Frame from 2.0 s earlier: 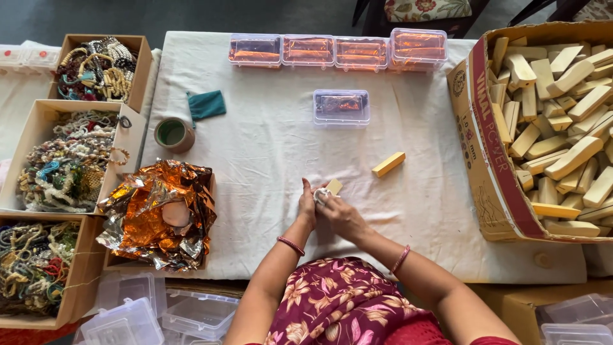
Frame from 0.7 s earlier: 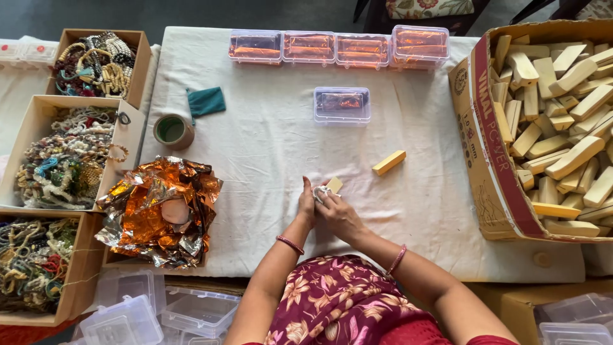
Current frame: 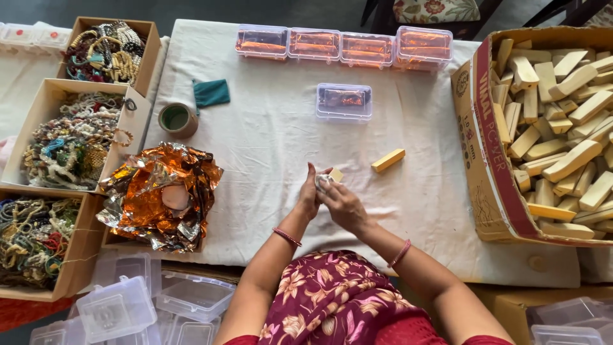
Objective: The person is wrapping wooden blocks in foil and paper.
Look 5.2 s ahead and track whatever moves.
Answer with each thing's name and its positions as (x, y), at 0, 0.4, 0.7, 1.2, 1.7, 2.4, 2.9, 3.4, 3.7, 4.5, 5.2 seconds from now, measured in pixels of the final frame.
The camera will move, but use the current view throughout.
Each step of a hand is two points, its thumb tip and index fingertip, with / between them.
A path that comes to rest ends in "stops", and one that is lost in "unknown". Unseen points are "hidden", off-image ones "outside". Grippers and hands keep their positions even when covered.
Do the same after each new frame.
pale wooden block: (333, 177) (324, 190) (334, 192) (332, 181) (321, 196) (326, 187) (339, 187) (326, 190) (316, 179) (325, 193) (329, 182)
yellowish wooden block: (388, 160) (382, 167) (341, 197) (338, 182) (324, 201) (330, 192) (344, 190) (329, 197) (321, 180) hidden hidden
white wiping cloth: (323, 183) (395, 155) (348, 183) (326, 185) (336, 181) (346, 176) (328, 190) (342, 180) (329, 187) (332, 175) (333, 177)
left hand: (309, 166)/(332, 172) (322, 180)/(323, 172) (336, 188)/(330, 176) (317, 178)/(328, 176) (319, 181)/(330, 182) (330, 201)/(317, 173) (322, 200)/(316, 176) (328, 203)/(316, 172) (312, 173)/(311, 165) (322, 175)/(333, 171) (337, 197)/(332, 173)
right hand: (327, 193)/(318, 189) (381, 157)/(393, 149) (342, 188)/(347, 172) (324, 196)/(325, 189) (333, 194)/(327, 182) (345, 190)/(337, 178) (332, 202)/(324, 192) (344, 192)/(335, 181) (330, 196)/(324, 186) (329, 190)/(325, 175) (335, 185)/(331, 176)

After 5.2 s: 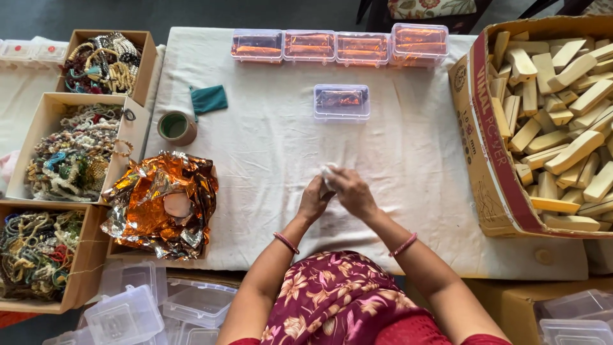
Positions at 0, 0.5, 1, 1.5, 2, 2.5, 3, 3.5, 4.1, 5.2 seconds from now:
pale wooden block: (327, 178) (330, 170) (335, 193) (319, 169) (332, 182) (336, 191) (320, 163) (324, 175) (329, 190) (326, 200)
yellowish wooden block: hidden (335, 170) (336, 177) (336, 183) (337, 190) (333, 176) (328, 161) hidden hidden (332, 202)
white wiping cloth: (329, 173) (325, 179) (341, 164) (318, 175) (338, 155) (343, 165) (325, 185) (336, 157) (338, 161) (334, 179)
left hand: (336, 193)/(329, 169) (317, 171)/(329, 168) (333, 177)/(339, 169) (310, 163)/(325, 164) (325, 171)/(334, 168) (341, 177)/(343, 170) (310, 161)/(317, 159) (328, 170)/(339, 163) (331, 173)/(341, 172) (321, 184)/(333, 187)
right hand: (332, 181)/(328, 172) (331, 191)/(323, 183) (344, 164)/(344, 155) (318, 190)/(315, 173) (337, 169)/(335, 154) (343, 164)/(345, 156) (318, 196)/(321, 181) (323, 170)/(332, 150) (332, 173)/(336, 155) (337, 187)/(336, 181)

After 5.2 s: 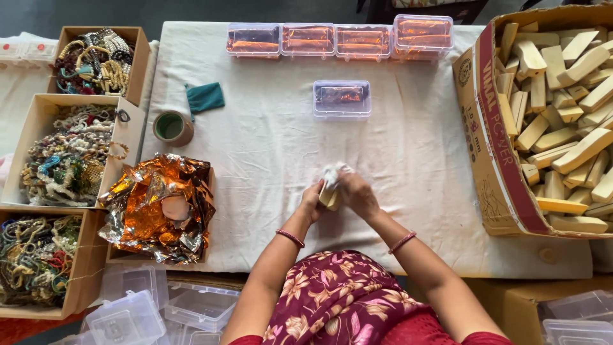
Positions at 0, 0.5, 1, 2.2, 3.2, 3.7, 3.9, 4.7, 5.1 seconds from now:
pale wooden block: (326, 196) (328, 192) (331, 189) (334, 178) (310, 173) (310, 173) (310, 173) (310, 173) (310, 168)
yellowish wooden block: (332, 199) (364, 175) (364, 175) (364, 175) (344, 178) (331, 195) (343, 182) (351, 172) (358, 163)
white wiping cloth: (334, 175) (328, 183) (345, 163) (326, 185) (345, 175) (342, 188) (329, 191) (342, 180) (339, 188)
left hand: (321, 179)/(333, 183) (322, 181)/(331, 182) (324, 179)/(334, 181) (324, 180)/(333, 182) (336, 169)/(345, 171) (314, 175)/(336, 185) (314, 175)/(337, 184) (334, 179)/(342, 185) (314, 181)/(309, 153)
right hand: (337, 184)/(336, 177) (332, 198)/(324, 191) (335, 186)/(334, 181) (324, 196)/(324, 183) (342, 186)/(347, 178) (339, 186)/(336, 181) (334, 199)/(330, 189) (342, 193)/(340, 180) (343, 194)/(339, 184)

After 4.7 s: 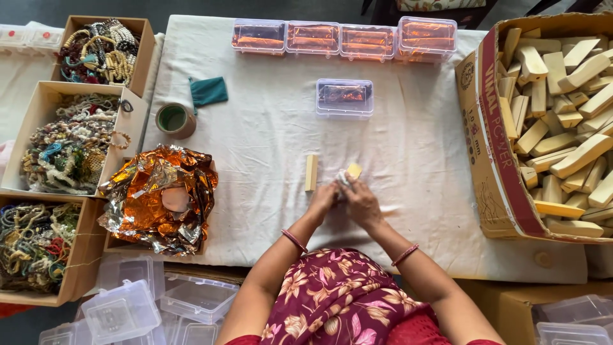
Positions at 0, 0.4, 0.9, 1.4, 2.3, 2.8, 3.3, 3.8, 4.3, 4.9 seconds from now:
pale wooden block: (311, 172) (312, 167) (328, 184) (333, 174) (322, 167) (320, 171) (320, 171) (320, 171) (320, 171) (325, 170)
yellowish wooden block: (352, 172) (360, 164) (360, 164) (360, 164) (360, 156) (332, 189) (343, 181) (330, 188) (334, 191) (360, 179)
white wiping cloth: (343, 180) (341, 188) (345, 169) (320, 182) (362, 158) (347, 179) (330, 190) (338, 184) (342, 184) (351, 182)
left hand: (336, 179)/(343, 185) (316, 180)/(311, 152) (321, 179)/(329, 184) (311, 171)/(319, 186) (308, 170)/(306, 165) (326, 179)/(333, 187) (323, 175)/(335, 185) (323, 177)/(333, 190) (328, 181)/(336, 195) (319, 178)/(319, 162)
right hand: (343, 193)/(341, 180) (344, 193)/(340, 184) (349, 182)/(336, 169) (334, 184)/(318, 175) (352, 172)/(361, 158) (340, 187)/(341, 177) (337, 193)/(332, 183) (339, 184)/(336, 176) (343, 185)/(340, 177) (348, 194)/(342, 189)

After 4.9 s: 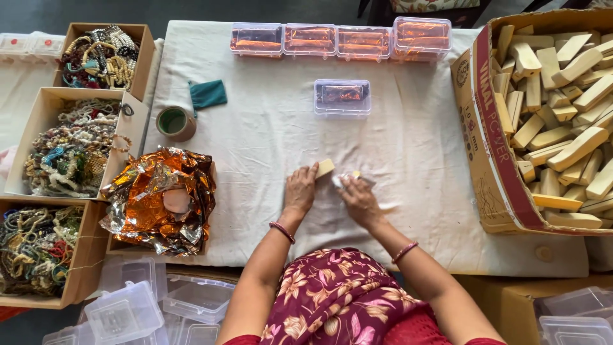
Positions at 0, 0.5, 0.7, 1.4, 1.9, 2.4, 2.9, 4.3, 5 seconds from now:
pale wooden block: (321, 170) (324, 195) (332, 194) (326, 187) (327, 189) (325, 186) (322, 198) hidden hidden
yellowish wooden block: (355, 177) (365, 175) (365, 175) (339, 180) (334, 185) (332, 192) hidden hidden hidden
white wiping cloth: (347, 181) (327, 182) (341, 170) (407, 167) (407, 167) (348, 172) (326, 181) (333, 181) (337, 180)
left hand: (315, 178)/(314, 161) (320, 174)/(323, 170) (326, 176)/(337, 178) (316, 174)/(328, 174) (320, 175)/(335, 174) (318, 180)/(332, 179) (318, 177)/(331, 183) (332, 196)/(327, 165) (326, 196)/(315, 170)
right hand: (344, 193)/(338, 188) (331, 196)/(328, 184) (346, 185)/(343, 181) (344, 186)/(348, 173) (342, 188)/(345, 180) (349, 183)/(344, 182) (334, 188)/(324, 175) (332, 195)/(331, 178) (323, 209)/(323, 182)

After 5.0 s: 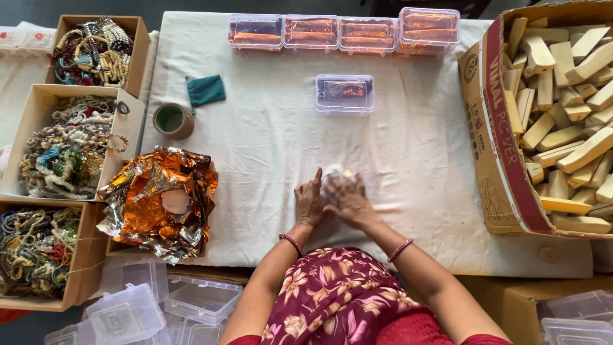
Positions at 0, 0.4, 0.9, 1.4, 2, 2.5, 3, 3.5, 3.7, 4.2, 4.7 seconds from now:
pale wooden block: hidden hidden (350, 177) (324, 167) hidden hidden (322, 162) (355, 169) (349, 173) (336, 182) (347, 180)
yellowish wooden block: hidden hidden (356, 181) (330, 167) hidden hidden hidden hidden hidden (339, 189) hidden
white wiping cloth: (339, 179) (344, 176) (336, 186) (340, 192) (346, 173) (337, 178) (332, 193) (340, 173) (343, 172) (357, 165) (360, 178)
left hand: (328, 195)/(317, 169) (327, 197)/(322, 168) (330, 197)/(316, 170) (329, 163)/(312, 148) (336, 172)/(348, 170) (327, 171)/(339, 168) (329, 163)/(318, 153) (333, 192)/(326, 166) (331, 195)/(325, 164) (336, 197)/(326, 166) (348, 186)/(343, 172)
right hand: (324, 208)/(325, 181) (330, 197)/(335, 171) (338, 195)/(328, 180) (341, 188)/(341, 174) (336, 180)/(338, 165) (332, 189)/(339, 173) (336, 186)/(331, 184) (343, 186)/(340, 174) (338, 189)/(339, 174) (344, 180)/(352, 167) (363, 180)/(362, 173)

